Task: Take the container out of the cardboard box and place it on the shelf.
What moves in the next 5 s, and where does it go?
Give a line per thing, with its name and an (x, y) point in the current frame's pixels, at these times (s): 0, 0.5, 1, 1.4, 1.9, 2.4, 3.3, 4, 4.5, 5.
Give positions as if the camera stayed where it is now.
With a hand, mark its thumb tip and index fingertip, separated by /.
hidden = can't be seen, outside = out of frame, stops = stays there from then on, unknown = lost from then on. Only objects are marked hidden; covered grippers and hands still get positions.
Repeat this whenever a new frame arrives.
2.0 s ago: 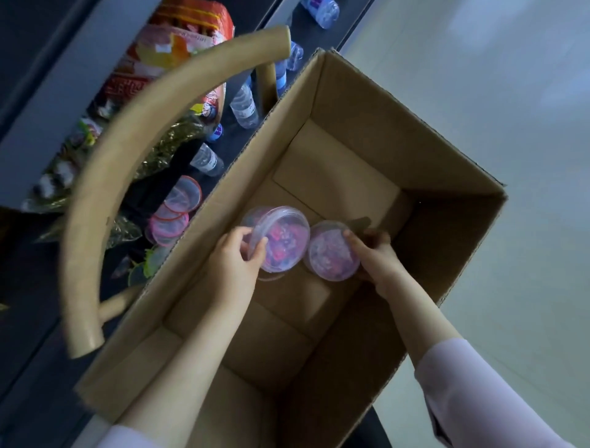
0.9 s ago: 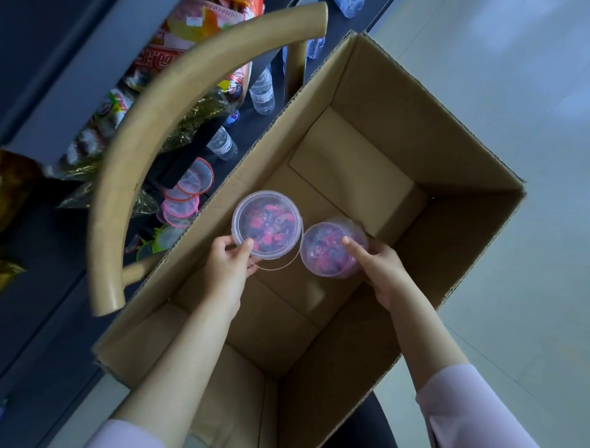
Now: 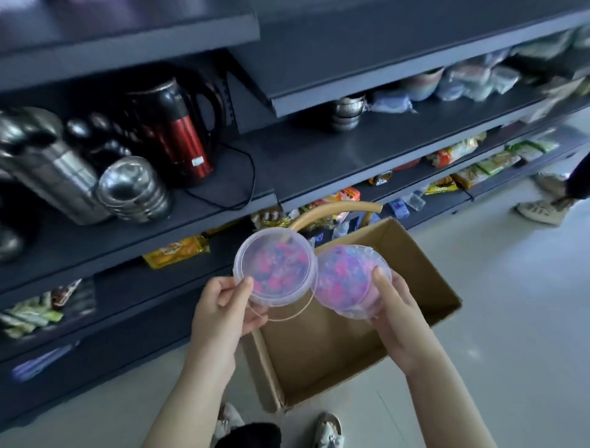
clear tub of pink and blue pods: (350, 280) (202, 242) (31, 159) (35, 30) (61, 12) outside outside stops
clear tub of pink and blue pods: (276, 268) outside outside outside outside outside outside outside outside hidden
left hand: (247, 275)/(242, 281) outside outside outside outside outside outside outside outside unknown
right hand: (374, 267)/(370, 263) (137, 294)/(159, 252) outside outside outside outside outside outside outside outside

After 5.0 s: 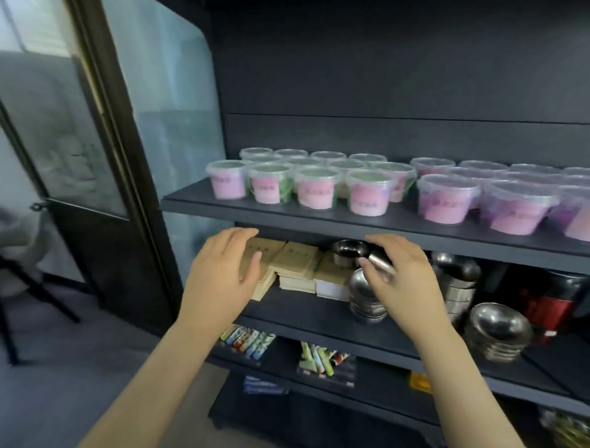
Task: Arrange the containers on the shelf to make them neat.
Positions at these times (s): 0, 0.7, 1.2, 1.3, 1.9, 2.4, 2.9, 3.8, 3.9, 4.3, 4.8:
clear tub of green pods: (228, 179) (228, 179) (219, 174) (212, 172) (197, 171) (182, 171) (170, 172) (193, 175) (200, 174) stops
clear tub of green pods: (263, 161) (263, 161) (261, 168) (266, 171) (265, 174) (251, 168) (227, 168) (231, 159) stops
clear tub of green pods: (271, 182) (271, 182) (283, 188) (287, 189) (262, 185) (243, 175) (243, 175) (253, 176) (256, 176) (251, 180) (254, 183)
left hand: (255, 255)/(254, 233) (205, 163)/(207, 152) (212, 168)/(224, 163) (205, 167)/(218, 162) (187, 168)/(202, 161) (173, 170)/(185, 161) (160, 172)/(171, 162) (182, 172)/(197, 163) (190, 171)/(205, 163) (199, 158)/(213, 151) (234, 158)/(240, 158)
right hand: (362, 263)/(365, 241) (251, 152)/(251, 144) (243, 143)/(245, 143) (242, 145)/(247, 147) (231, 147)/(238, 151) (242, 162)/(247, 161) (227, 164)/(225, 160) (248, 165)/(244, 159) (251, 166)/(252, 164) (245, 179)/(242, 167) (278, 149)/(285, 158)

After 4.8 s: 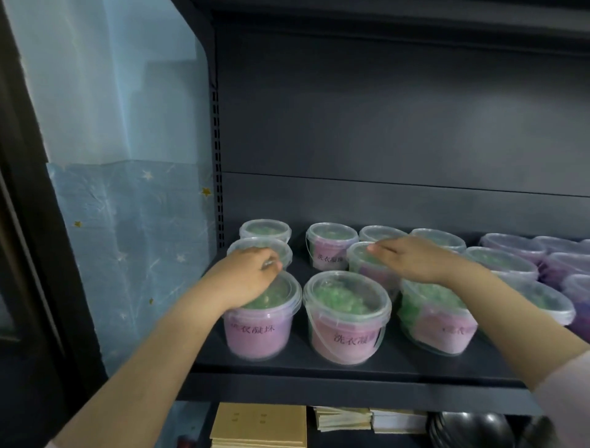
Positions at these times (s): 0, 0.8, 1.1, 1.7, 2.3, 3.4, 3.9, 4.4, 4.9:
clear tub of green pods: (372, 264) (324, 258) stops
clear tub of green pods: (331, 245) (324, 233) (312, 234) stops
clear tub of green pods: (440, 259) (440, 259) (440, 259) (440, 259) (440, 259) (442, 265) (406, 264) (390, 263) (390, 263)
clear tub of green pods: (383, 234) (383, 234) (383, 234) (383, 234) (383, 234) (383, 234) (383, 234) (388, 237) (364, 237)
left hand: (280, 260)/(281, 254) (280, 259)/(279, 255) (280, 259)/(279, 253) (275, 255)/(286, 247) (281, 279)/(290, 272) (390, 296)/(382, 266) (383, 279)/(357, 249) (384, 280)/(353, 250) (382, 281)/(352, 251)
right hand: (365, 247)/(362, 255) (322, 217)/(323, 221) (308, 224)/(314, 234) (336, 274)/(321, 256) (363, 305)/(342, 269) (452, 273)/(432, 261) (418, 259)/(410, 270) (397, 222)/(386, 228) (368, 222)/(362, 231)

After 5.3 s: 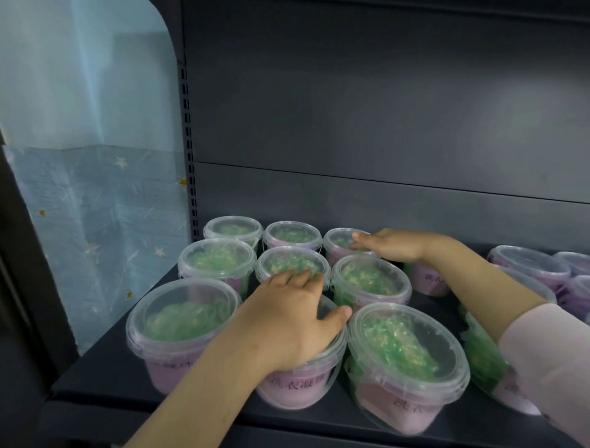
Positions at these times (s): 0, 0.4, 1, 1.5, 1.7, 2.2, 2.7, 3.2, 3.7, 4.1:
clear tub of green pods: (407, 367) (407, 367) (407, 367) (402, 376) (398, 371) (418, 379) stops
clear tub of green pods: (498, 369) (498, 369) (498, 369) (498, 369) (498, 369) (534, 363) (521, 374) (524, 387) (520, 384) (520, 384)
clear tub of green pods: (510, 287) (510, 287) (510, 287) (510, 287) (510, 287) (510, 287) (510, 287) (510, 287) (509, 299) (497, 294)
left hand: (348, 306)/(324, 263) (350, 307)/(324, 263) (342, 280)/(346, 264) (332, 362)/(323, 322) (335, 365)/(327, 314) (484, 359)/(454, 300) (471, 364)/(429, 335) (466, 361)/(429, 336) (475, 327)/(442, 311) (450, 310)/(416, 278)
right hand: (348, 232)/(345, 247) (360, 248)/(355, 266) (396, 298)/(369, 281) (407, 394)/(384, 352) (402, 385)/(381, 339) (573, 346)/(546, 322) (583, 381)/(545, 365) outside/(554, 376) (557, 318)/(529, 306) (533, 283)/(516, 296)

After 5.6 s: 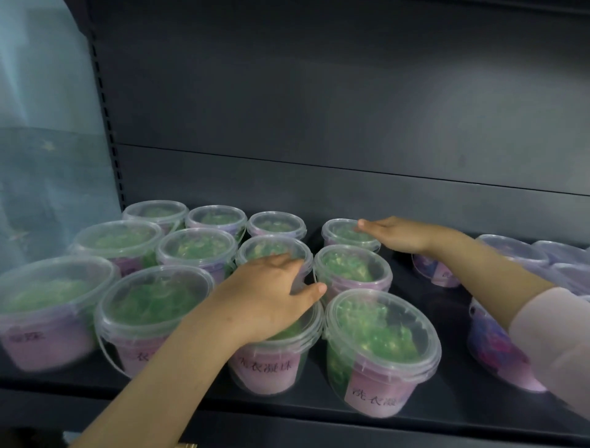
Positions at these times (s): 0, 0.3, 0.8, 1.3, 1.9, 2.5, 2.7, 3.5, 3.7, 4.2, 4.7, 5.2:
clear tub of green pods: (350, 235) (335, 234) stops
clear tub of pink and blue pods: (507, 349) (507, 349) (507, 349) (507, 349) (507, 349) (532, 342) (534, 354) (483, 359) stops
clear tub of pink and blue pods: (437, 268) (437, 268) (437, 268) (437, 268) (437, 268) (437, 268) (437, 268) (437, 268) (455, 260) (427, 257) (390, 252) (397, 242)
left hand: (327, 283)/(307, 249) (328, 285)/(309, 248) (328, 285)/(309, 253) (324, 280)/(308, 256) (331, 269)/(328, 239) (456, 347)/(414, 315) (450, 345)/(417, 307) (423, 281)/(406, 276) (409, 274)/(391, 248) (398, 281)/(378, 263) stops
right hand: (355, 222)/(350, 233) (339, 221)/(333, 237) (358, 250)/(343, 270) (381, 317)/(355, 292) (399, 367)/(375, 314) (551, 330)/(527, 311) (558, 351)/(520, 327) (512, 273)/(483, 253) (475, 258)/(457, 243) (443, 256)/(431, 247) (388, 245)/(381, 248) (520, 270)/(520, 280)

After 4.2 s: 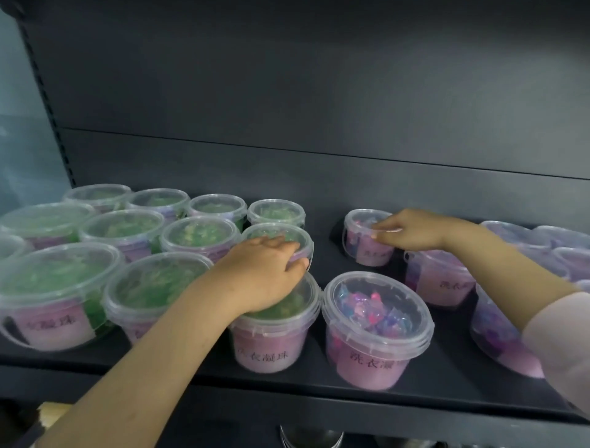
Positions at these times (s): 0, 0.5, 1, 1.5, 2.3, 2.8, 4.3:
clear tub of pink and blue pods: (370, 237) (330, 232) (335, 221) stops
clear tub of pink and blue pods: (440, 276) (440, 276) (441, 269) (346, 254) (350, 248) stops
clear tub of pink and blue pods: (449, 231) (449, 231) (449, 231) (449, 231) (449, 231) (449, 231) (445, 243)
left hand: (307, 257)/(301, 241) (307, 256)/(301, 238) (307, 257)/(301, 242) (307, 257)/(301, 237) (309, 264)/(319, 247) (315, 305)/(316, 276) (407, 276)/(389, 248)
right hand: (371, 235)/(367, 226) (316, 224)/(318, 228) (436, 246)/(439, 256) (358, 265)/(339, 254) (397, 305)/(367, 277) (383, 338)/(361, 312) (446, 243)/(433, 226)

